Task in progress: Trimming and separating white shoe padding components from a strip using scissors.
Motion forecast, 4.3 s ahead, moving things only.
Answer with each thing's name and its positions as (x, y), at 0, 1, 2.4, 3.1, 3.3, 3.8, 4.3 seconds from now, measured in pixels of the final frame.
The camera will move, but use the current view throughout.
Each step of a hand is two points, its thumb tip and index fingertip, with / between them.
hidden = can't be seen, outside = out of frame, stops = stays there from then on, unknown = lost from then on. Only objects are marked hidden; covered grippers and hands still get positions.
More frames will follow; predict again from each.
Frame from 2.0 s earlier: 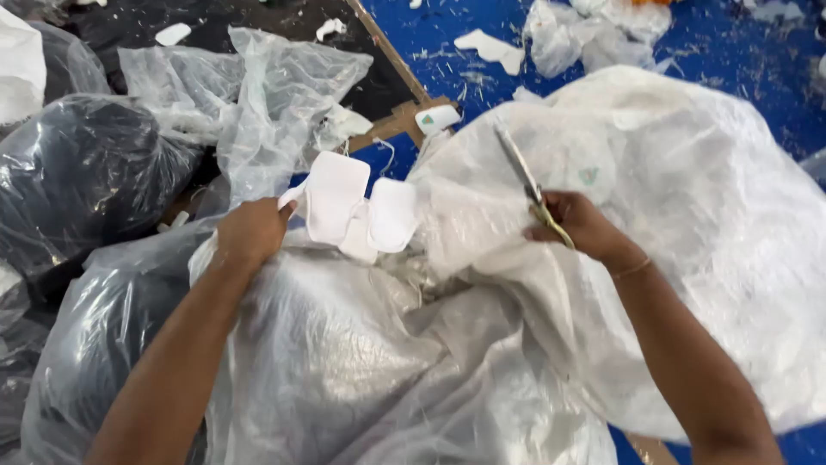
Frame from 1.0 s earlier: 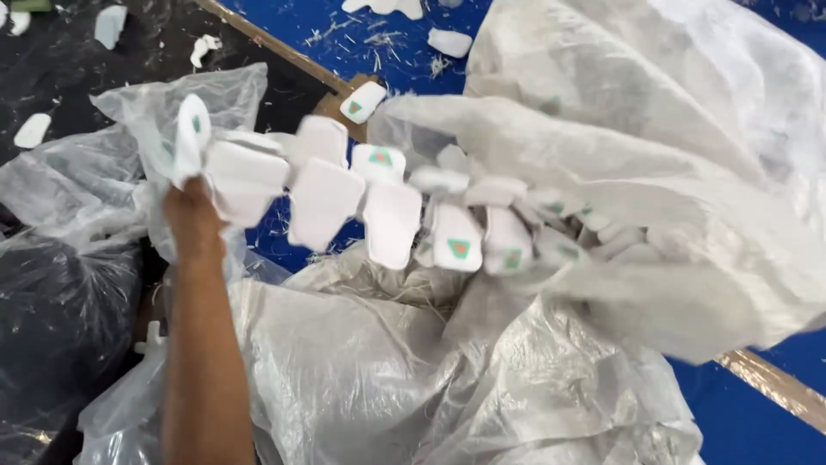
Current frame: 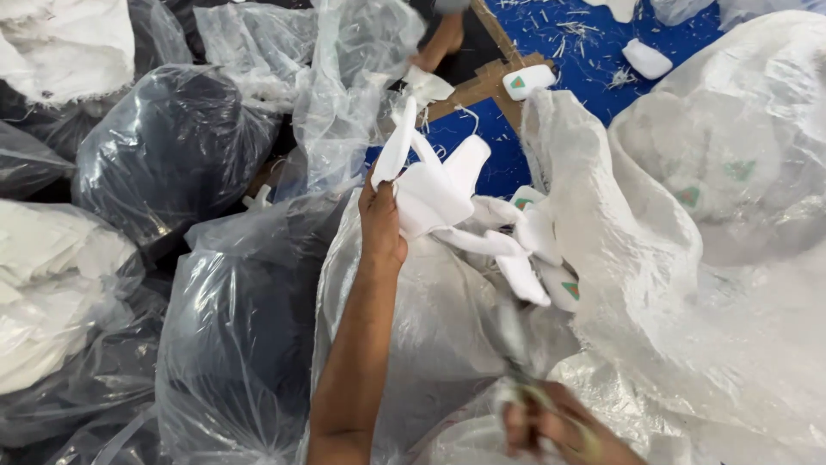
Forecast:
scissors with olive handles: hidden (573, 374) (606, 381) (598, 374) (596, 373) (593, 377) (607, 369)
strip of linked white shoe pads: (465, 213) (495, 215) (553, 220) (540, 215) (537, 216) (528, 220) (524, 238)
left hand: (389, 177)/(391, 156) (376, 197)/(381, 191) (516, 217)/(514, 211) (491, 221)/(489, 214) (472, 217)/(470, 208) (435, 202)/(430, 189) (428, 209)/(435, 188)

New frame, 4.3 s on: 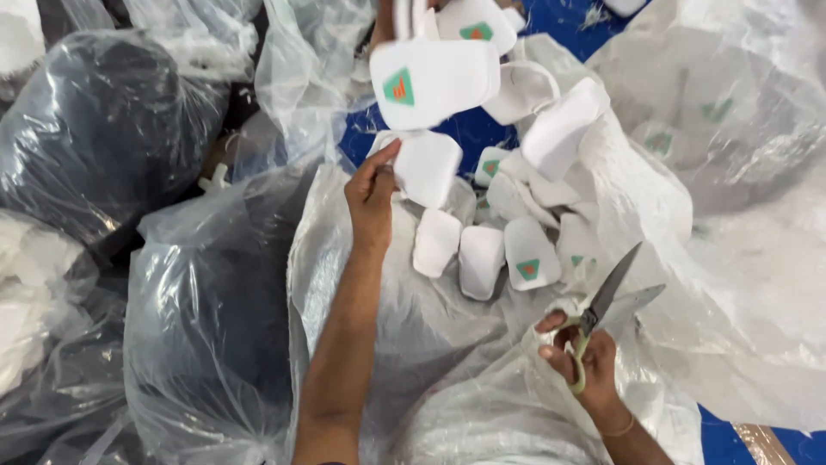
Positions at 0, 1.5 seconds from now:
scissors with olive handles: (590, 319) outside
large white woven sack: (723, 207) (774, 228)
left hand: (389, 173)/(395, 148) (466, 224)/(457, 185)
right hand: (541, 349)/(557, 349) outside

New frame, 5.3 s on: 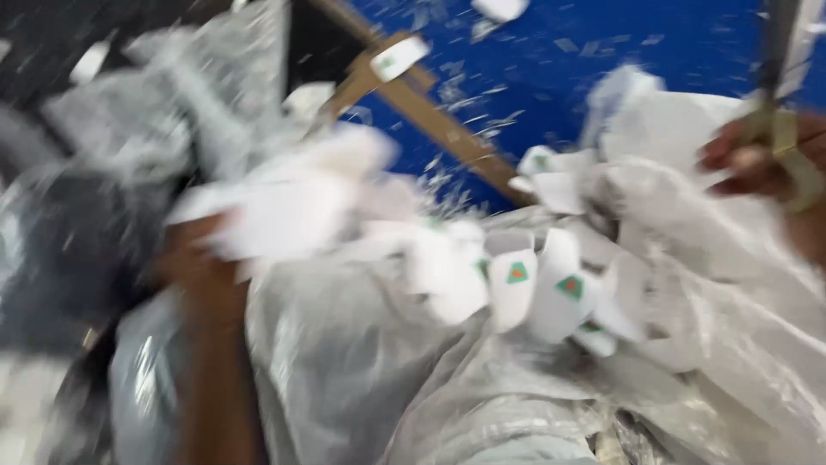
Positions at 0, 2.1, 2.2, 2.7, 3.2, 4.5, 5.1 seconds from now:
scissors with olive handles: hidden hidden (584, 266) (449, 274) (468, 198) (469, 151) (477, 174)
strip of linked white shoe pads: (432, 258) (463, 240) (476, 240) (477, 225) (518, 204) (517, 190) (515, 191)
single white shoe pad: hidden hidden hidden hidden hidden (460, 159) (412, 128)
left hand: (272, 255)/(271, 231) (327, 221)/(296, 214) (359, 221)/(338, 214) (414, 241)/(350, 192) (432, 207)/(414, 175) (422, 161)/(427, 142) (394, 147)/(390, 141)

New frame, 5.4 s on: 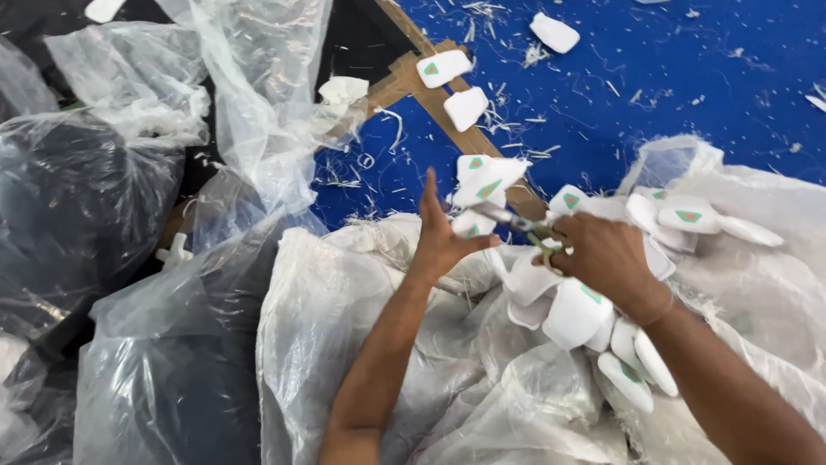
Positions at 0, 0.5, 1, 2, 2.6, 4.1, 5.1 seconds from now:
scissors with olive handles: (523, 225) (504, 278) (501, 251) (526, 385) (546, 380) (584, 384) (589, 393)
strip of linked white shoe pads: (561, 278) (569, 260) (567, 256) (587, 284) (587, 284) (587, 284) (610, 297)
stack of white shoe pads: hidden hidden hidden (465, 269) (499, 312) (542, 302) (557, 253)
single white shoe pad: hidden (447, 182) (481, 173) (428, 147) (428, 147) hidden hidden
left hand: (482, 223)/(442, 182) (436, 204)/(429, 187) (460, 193)/(456, 176) (465, 269)/(462, 250) (490, 306)/(497, 279) (549, 300)/(556, 278) (561, 244)/(558, 233)
right hand: (539, 256)/(555, 236) (528, 298)/(509, 323) (521, 259)/(504, 287) (544, 416)/(520, 435) (555, 413)/(541, 425) (605, 407)/(567, 429) (591, 426)/(570, 436)

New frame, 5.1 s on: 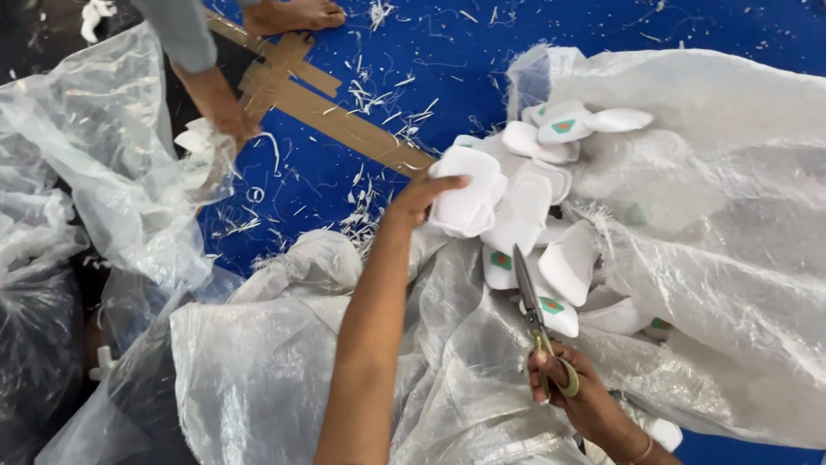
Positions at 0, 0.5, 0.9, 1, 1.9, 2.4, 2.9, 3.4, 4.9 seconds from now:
scissors with olive handles: (534, 319) (465, 297) (457, 290) (460, 299) (379, 346) (423, 323) (375, 328) (391, 310) (382, 288)
strip of linked white shoe pads: (542, 207) (503, 206) (490, 209) (505, 214) (460, 207) (474, 227) stops
stack of white shoe pads: (466, 191) (384, 230) (382, 242) (370, 241) (295, 332) (315, 290) (273, 321) (290, 325) (277, 277)
left hand: (462, 183)/(463, 169) (378, 229)/(378, 205) (373, 242)/(373, 216) (356, 249)/(355, 219) (277, 311)/(285, 279) (297, 306)/(297, 269) (252, 323)/(257, 293) (272, 326)/(270, 294) (246, 293)/(260, 265)
right hand: (542, 352)/(531, 365) (479, 316)/(474, 346) (462, 318)/(468, 335) (470, 323)/(468, 342) (406, 365)/(416, 383) (444, 342)/(440, 364) (400, 324)/(405, 360) (411, 330)/(414, 345) (392, 316)/(398, 317)

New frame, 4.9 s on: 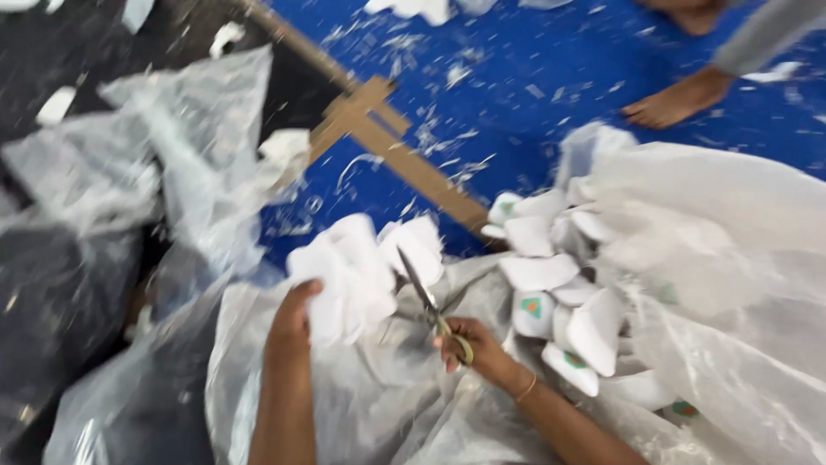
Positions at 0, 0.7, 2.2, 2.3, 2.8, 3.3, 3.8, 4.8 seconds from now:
scissors with olive handles: (432, 314) (492, 308) (433, 310) (446, 308) (479, 305) (418, 351) (433, 356) (456, 382)
stack of white shoe pads: (343, 280) (396, 228) (314, 269) (355, 269) (391, 283) (304, 331) (316, 337) (337, 339)
left hand: (316, 286)/(330, 267) (386, 219)/(391, 216) (299, 273)/(310, 258) (331, 270)/(340, 258) (387, 276)/(396, 278) (341, 283)/(354, 280) (324, 343)/(341, 329) (372, 205)/(394, 189)
right hand: (437, 342)/(440, 345) (505, 329)/(489, 348) (446, 324)/(440, 347) (459, 317)/(449, 342) (495, 322)/(480, 344) (462, 375)/(433, 390) (468, 393)/(450, 399) (485, 420)/(482, 427)

